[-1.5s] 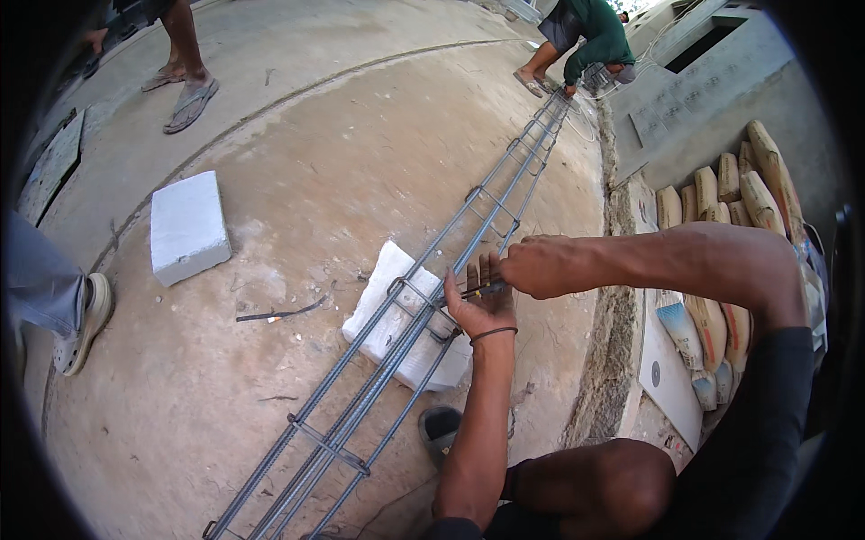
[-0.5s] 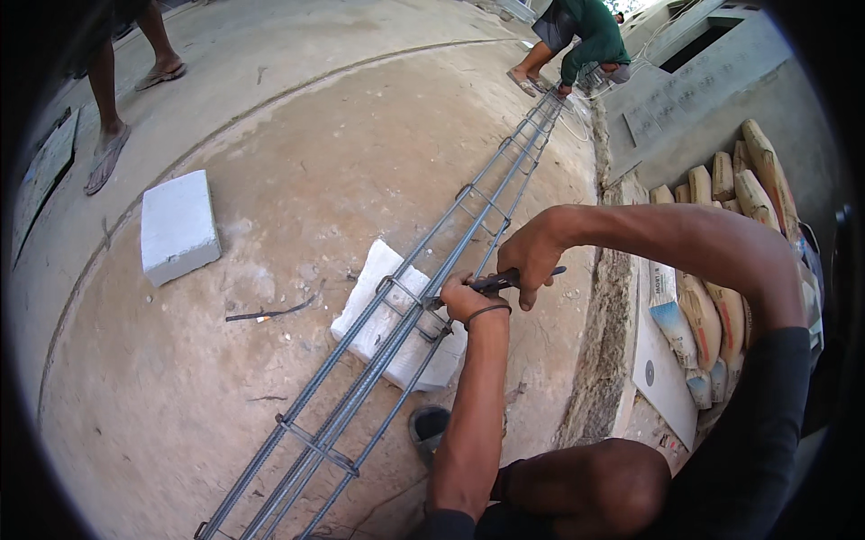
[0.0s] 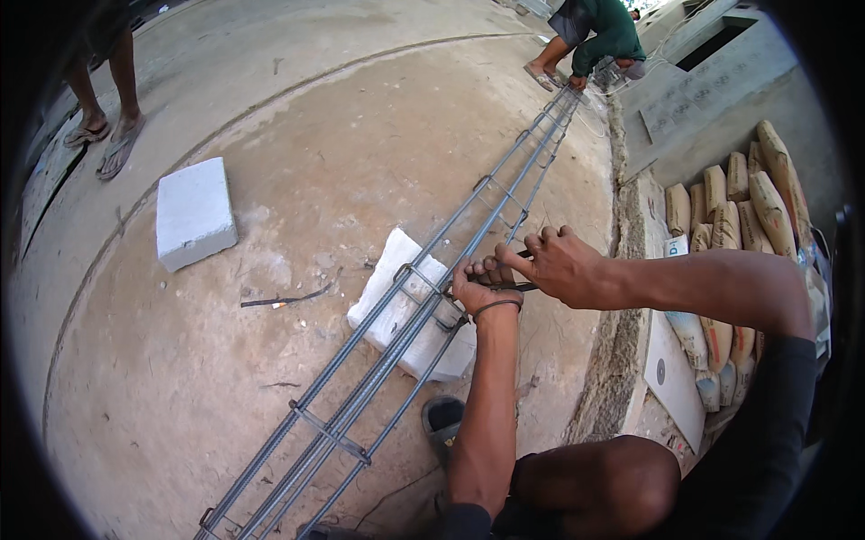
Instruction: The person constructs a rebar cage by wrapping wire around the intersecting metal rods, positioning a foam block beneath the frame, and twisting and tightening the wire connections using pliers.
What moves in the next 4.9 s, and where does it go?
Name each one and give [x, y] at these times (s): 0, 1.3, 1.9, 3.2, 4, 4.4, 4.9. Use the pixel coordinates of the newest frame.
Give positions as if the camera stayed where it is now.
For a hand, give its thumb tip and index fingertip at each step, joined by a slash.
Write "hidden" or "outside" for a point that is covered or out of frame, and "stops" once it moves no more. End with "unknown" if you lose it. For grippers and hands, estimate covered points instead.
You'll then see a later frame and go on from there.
pliers with dark blue handles: [497, 281] [533, 342] [606, 379] stops
thin piece of tie wire: hidden hidden [496, 340] [345, 398] [328, 426] [321, 421] [321, 426]
left hand: [460, 256]/[467, 272] [514, 314]/[505, 324] [440, 317]/[465, 311] [313, 412]/[312, 408] [328, 449]/[319, 442] [304, 406]/[284, 416] [297, 414]/[312, 424]
right hand: [540, 277]/[516, 238] [570, 359]/[567, 340] [518, 343]/[515, 364] [399, 402]/[381, 392] [354, 436]/[352, 435] stops

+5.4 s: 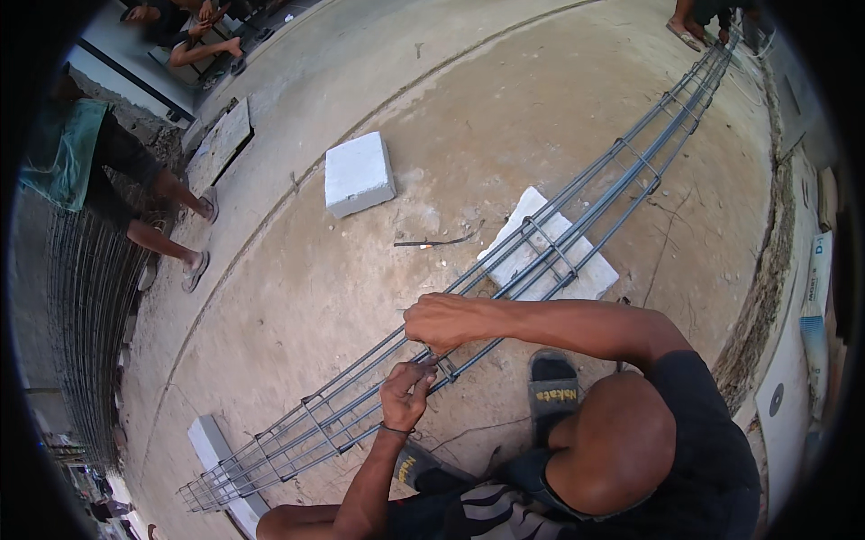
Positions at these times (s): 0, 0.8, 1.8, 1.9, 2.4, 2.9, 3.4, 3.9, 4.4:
thin piece of tie wire: [424, 354] [420, 351] [420, 346] [420, 342] [418, 339] [429, 347] [397, 343] [379, 336] [445, 356]
left hand: [429, 374]/[432, 369] [431, 366]/[423, 354] [428, 351]/[413, 346] [425, 345]/[417, 345] [417, 342]/[415, 353] [431, 354]/[431, 360] [415, 356]/[402, 351] [372, 341]/[387, 345] [478, 355]/[474, 356]
right hand: [435, 339]/[429, 332] [421, 335]/[421, 332] [427, 332]/[425, 327] [427, 329]/[425, 323] [432, 330]/[429, 326] [417, 329]/[414, 326] [381, 361]/[369, 343] [442, 359]/[445, 351] [428, 344]/[423, 334]

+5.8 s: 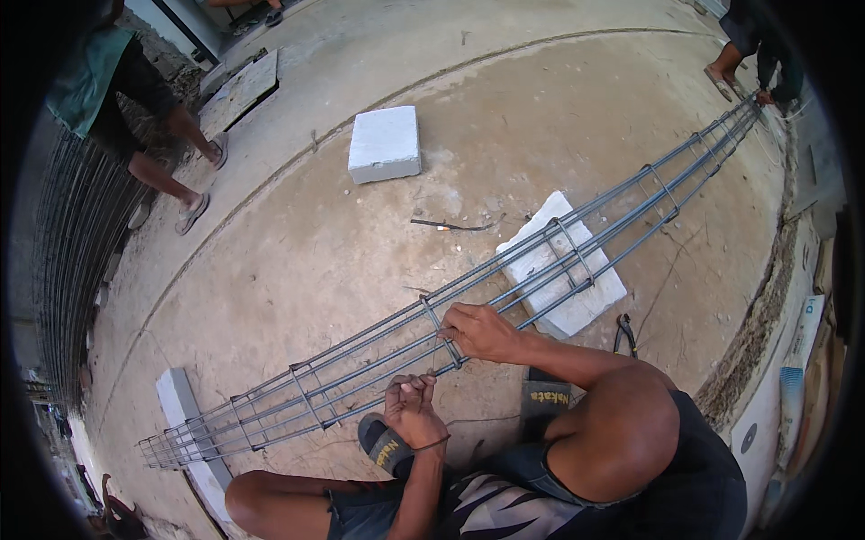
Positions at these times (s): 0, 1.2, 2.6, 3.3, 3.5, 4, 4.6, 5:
pliers with dark blue handles: [624, 336] [624, 344] [510, 324] [500, 318] [501, 315] [534, 333] [535, 358] [532, 317]
thin piece of tie wire: [435, 362] [441, 337] [453, 339] [445, 332] [442, 330] [438, 333] [453, 336] [445, 327]
left hand: [407, 383]/[408, 379] [447, 335]/[434, 334] [468, 348]/[481, 342] [466, 336]/[485, 316] [457, 296]/[470, 291] [471, 300]/[479, 325] [468, 323]/[475, 344] [469, 292]/[479, 303]
right hand: [442, 338]/[450, 327] [611, 386]/[633, 367] [528, 313]/[511, 337] [515, 318]/[517, 306] [514, 321]/[498, 301] [508, 360]/[526, 364] [507, 398]/[523, 385] [532, 316]/[508, 291]

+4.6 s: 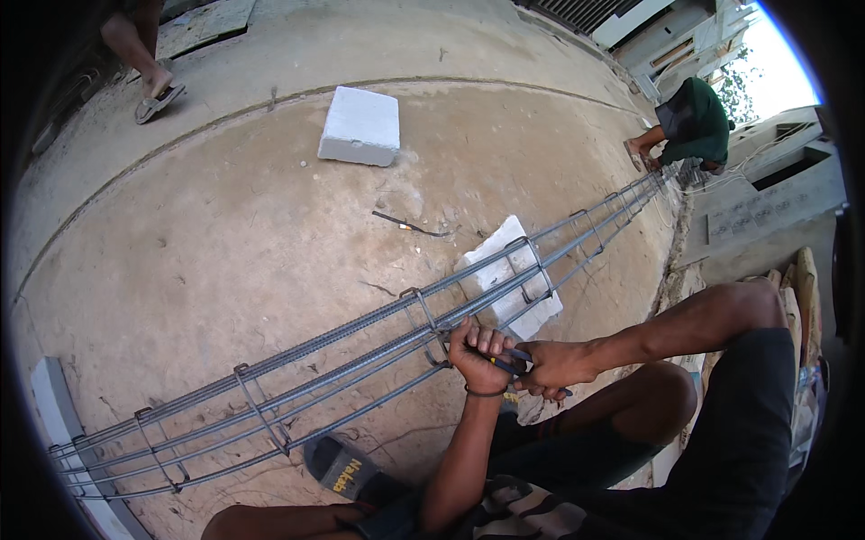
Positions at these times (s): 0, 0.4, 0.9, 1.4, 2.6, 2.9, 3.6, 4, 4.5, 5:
pliers with dark blue handles: [508, 358] [507, 320] [519, 335] [508, 311] [624, 336] stops
thin piece of tie wire: hidden hidden hidden hidden [496, 337] [457, 347] [418, 323] [422, 303] [433, 350] [424, 309]
left hand: [462, 320]/[469, 341] [466, 289]/[479, 300] [477, 305]/[488, 317] [468, 296]/[487, 289] [486, 340]/[494, 344] [473, 359]/[470, 366] [415, 337]/[403, 337] [413, 317]/[412, 310] [413, 351]/[423, 327] [418, 330]/[410, 326]
right hand: [512, 390]/[518, 378] [537, 313]/[526, 288] [533, 352]/[544, 367] [561, 302]/[545, 275] [517, 337]/[508, 338] [467, 341]/[465, 336] [445, 314]/[446, 303] [441, 303]/[436, 296] [473, 374]/[468, 371] [438, 292]/[440, 284]

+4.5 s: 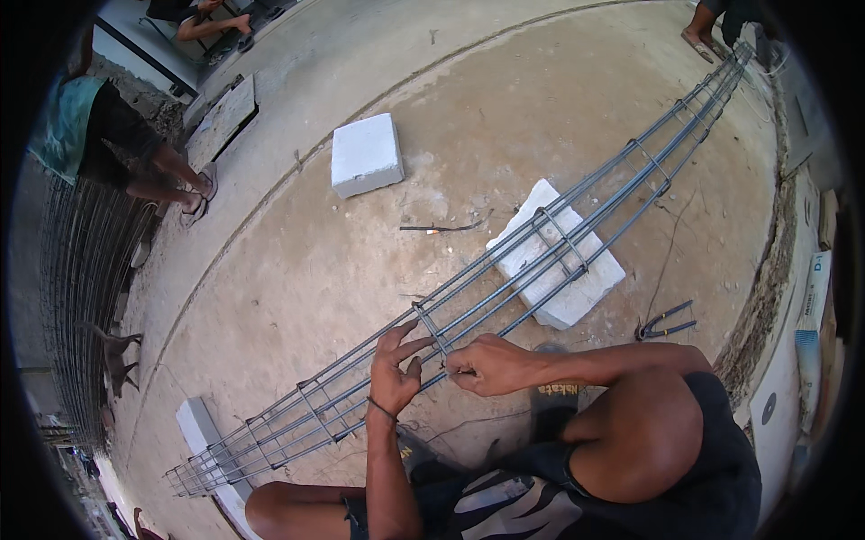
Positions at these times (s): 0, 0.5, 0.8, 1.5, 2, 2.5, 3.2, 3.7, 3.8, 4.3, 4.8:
thin piece of tie wire: [432, 359] [419, 323] [409, 336] [426, 346] [428, 357] [394, 347] [419, 332] [388, 319] [392, 325] [433, 335] [434, 341]
left hand: [424, 359]/[428, 337] [427, 340]/[419, 337] [424, 341]/[419, 341] [413, 369]/[410, 368] [387, 382]/[398, 385] [383, 340]/[383, 332] [389, 339]/[387, 333] [398, 329]/[401, 328] [400, 329]/[403, 329] [416, 328]/[416, 332] [428, 345]/[429, 341]
right hand: [466, 382]/[465, 377] [417, 309]/[420, 300] [408, 327]/[408, 317] [449, 329]/[455, 320] [463, 337]/[466, 326] [426, 352]/[420, 339] [466, 330]/[467, 326] [457, 351]/[459, 340] [460, 357]/[458, 345] [456, 348]/[460, 343] [450, 332]/[449, 326]

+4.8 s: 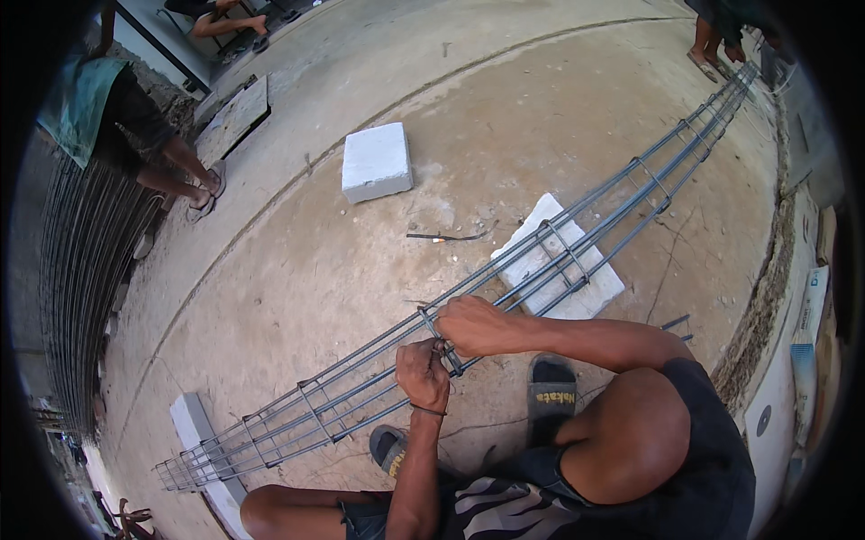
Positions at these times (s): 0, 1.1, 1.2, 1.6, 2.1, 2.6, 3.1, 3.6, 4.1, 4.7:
pliers with dark blue handles: [676, 328] [676, 328] [676, 328] [676, 328] [676, 328] [676, 328] [679, 315] [661, 329] [667, 329] [738, 277]
thin piece of tie wire: [441, 343] [438, 344] [444, 343] [447, 336] [428, 327] [438, 337] [429, 347] stops
left hand: [435, 348]/[436, 343] [426, 321]/[433, 324] [426, 319]/[435, 323] [442, 354]/[441, 346] [441, 345]/[439, 337] [439, 348]/[430, 353] [421, 341]/[429, 351] [465, 293]/[439, 283] [431, 359]/[423, 352] [432, 352]/[429, 353]
right hand: [457, 336]/[456, 329] [440, 349]/[447, 365] [450, 348]/[454, 358] [447, 325]/[453, 325] [420, 326]/[419, 327] [570, 313]/[563, 305] [661, 348]/[661, 331] [673, 344]/[668, 332] [683, 358]/[684, 350] [751, 303]/[758, 290]

